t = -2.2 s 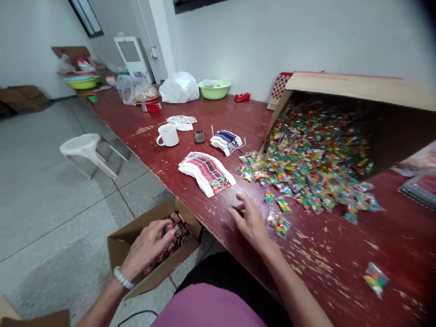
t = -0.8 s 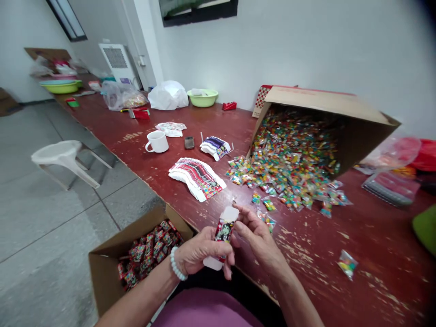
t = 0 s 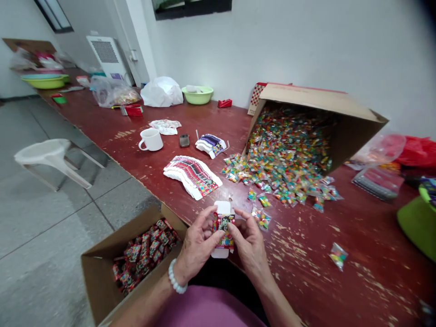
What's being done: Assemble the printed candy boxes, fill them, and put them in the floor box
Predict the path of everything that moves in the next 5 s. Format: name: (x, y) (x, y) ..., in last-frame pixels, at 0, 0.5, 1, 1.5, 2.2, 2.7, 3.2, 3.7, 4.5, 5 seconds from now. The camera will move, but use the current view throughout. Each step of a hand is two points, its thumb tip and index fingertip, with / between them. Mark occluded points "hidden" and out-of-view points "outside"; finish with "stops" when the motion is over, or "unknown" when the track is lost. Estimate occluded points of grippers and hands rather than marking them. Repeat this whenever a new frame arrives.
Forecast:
red printed candy box: (223, 229) (220, 242) (219, 247) (224, 248) (225, 242) (218, 230) (219, 236) (220, 230) (240, 235) (242, 237)
clear packet of colorful candy: (264, 221) (264, 221) (264, 221) (264, 221) (264, 221) (266, 224) (262, 229) (278, 242) (269, 242) (261, 245)
left hand: (225, 231)/(218, 209) (223, 226)/(226, 225) (220, 219)/(235, 230) (224, 221)/(238, 220) (229, 224)/(232, 217) (225, 225)/(219, 209) (216, 227)/(211, 215) (222, 234)/(224, 221) (254, 241)/(245, 233) (258, 244)/(249, 232)
right hand: (230, 225)/(233, 211) (230, 223)/(231, 216) (230, 229)/(228, 233) (229, 227)/(226, 229) (239, 224)/(236, 220) (266, 216)/(267, 220) (270, 223)/(273, 223) (288, 237)/(290, 235) (278, 238)/(280, 236) (271, 244)/(268, 237)

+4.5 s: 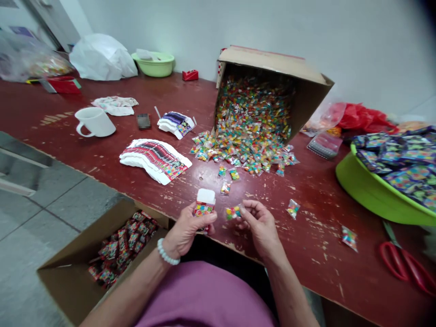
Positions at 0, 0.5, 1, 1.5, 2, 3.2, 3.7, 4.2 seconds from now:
red printed candy box: (204, 212) (205, 213) (209, 221) (210, 229) (207, 234) (192, 230) (187, 233) (188, 234)
clear packet of colorful candy: (233, 213) (224, 217) (230, 206) (215, 218) hidden hidden hidden hidden
left hand: (218, 215)/(211, 209) (221, 216)/(215, 208) (222, 227)/(223, 216) (225, 237)/(223, 227) (220, 243)/(221, 228) (193, 203)/(206, 213) (190, 201)/(207, 207) (188, 203)/(209, 208)
right hand: (241, 207)/(245, 204) (233, 214)/(233, 207) (237, 204)/(236, 203) (225, 212)/(219, 214) (214, 218)/(212, 223) (203, 213)/(203, 212) (197, 217)/(194, 217) (191, 213)/(193, 218)

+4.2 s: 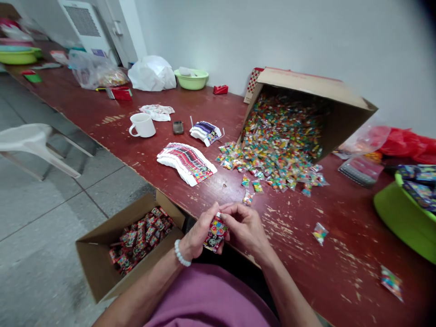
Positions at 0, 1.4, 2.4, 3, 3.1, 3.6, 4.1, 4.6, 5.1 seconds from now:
red printed candy box: (202, 172) (200, 172) (219, 248) (217, 234) (219, 231) (222, 223) (228, 234) (223, 238) (223, 237)
left hand: (218, 204)/(235, 213) (201, 178)/(194, 170) (224, 249)/(235, 256) (235, 241)/(233, 240) (236, 238)/(233, 237) (231, 234)/(226, 218) (228, 229)/(229, 215) (226, 220)/(228, 223) (227, 219)/(222, 209)
right hand: (222, 214)/(222, 219) (227, 213)/(225, 208) (228, 221)/(223, 215) (226, 224)/(217, 218) (228, 220)/(222, 218) (233, 215)/(233, 210) (234, 218)/(232, 214) (231, 220)/(230, 224) (231, 220)/(231, 219)

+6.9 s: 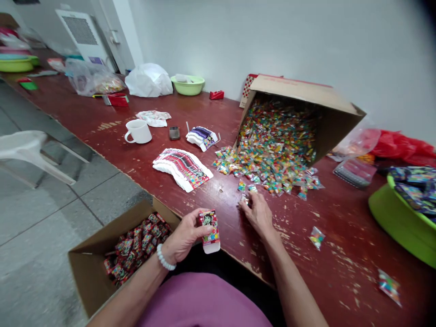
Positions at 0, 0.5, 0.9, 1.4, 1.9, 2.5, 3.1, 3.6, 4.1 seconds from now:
red printed candy box: (209, 229) (209, 219) (221, 248) (218, 240) (212, 237) (209, 240) (208, 244) (209, 243) (203, 240)
clear packet of colorful candy: (244, 201) (237, 217) (224, 228) hidden hidden hidden hidden hidden hidden
left hand: (215, 226)/(213, 213) (210, 214)/(200, 208) (226, 258)/(230, 235) (223, 251)/(231, 233) (214, 214)/(223, 220) (213, 216)/(220, 217) (212, 215)/(224, 219) (212, 216)/(226, 220) (205, 212)/(215, 218)
right hand: (243, 202)/(246, 194) (242, 213)/(245, 203) (231, 221)/(232, 211) (233, 224)/(230, 214) (227, 230)/(229, 217) (219, 228)/(223, 215) (217, 230)/(216, 231) (215, 229)/(214, 232) (199, 251)/(201, 220)

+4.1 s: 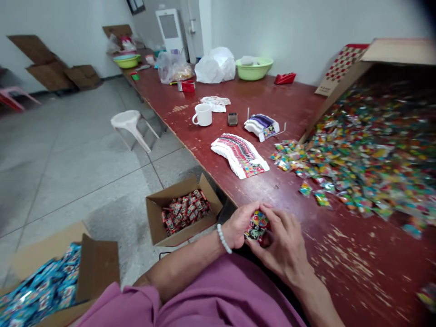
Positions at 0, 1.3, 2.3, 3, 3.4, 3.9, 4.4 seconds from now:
red printed candy box: (251, 166) (252, 165) (276, 235) (275, 220) (276, 223) (271, 234) (268, 232)
left hand: (263, 200)/(272, 209) (253, 171)/(247, 164) (287, 269)/(285, 265) (287, 231)/(281, 222) (278, 224)/(274, 201) (282, 221)/(281, 219) (274, 207)/(287, 223)
right hand: (249, 233)/(258, 205) (276, 212)/(272, 206) (294, 219)/(285, 204) (289, 217)/(282, 224) (292, 219)/(291, 208) (293, 221)/(291, 212) (289, 223)/(284, 223)

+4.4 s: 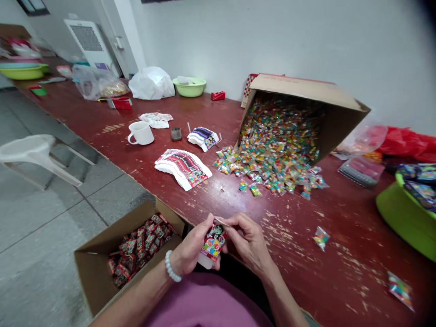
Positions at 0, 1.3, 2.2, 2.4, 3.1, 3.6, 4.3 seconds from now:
red printed candy box: (213, 242) (220, 234) (211, 215) (215, 223) (218, 235) (214, 238) (211, 242)
clear packet of colorful candy: (255, 190) (255, 190) (232, 221) (232, 221) (224, 220) hidden hidden
left hand: (214, 215)/(229, 226) (222, 214)/(230, 214) (207, 206)/(198, 201) (212, 227)/(207, 210) (225, 227)/(230, 224) (218, 217)/(223, 224) (218, 216)/(225, 216)
right hand: (225, 227)/(223, 228) (230, 213)/(226, 213) (236, 223)/(235, 223) (239, 222)/(235, 219) (243, 213)/(241, 214) (225, 228)/(221, 231) (224, 228)/(219, 231)

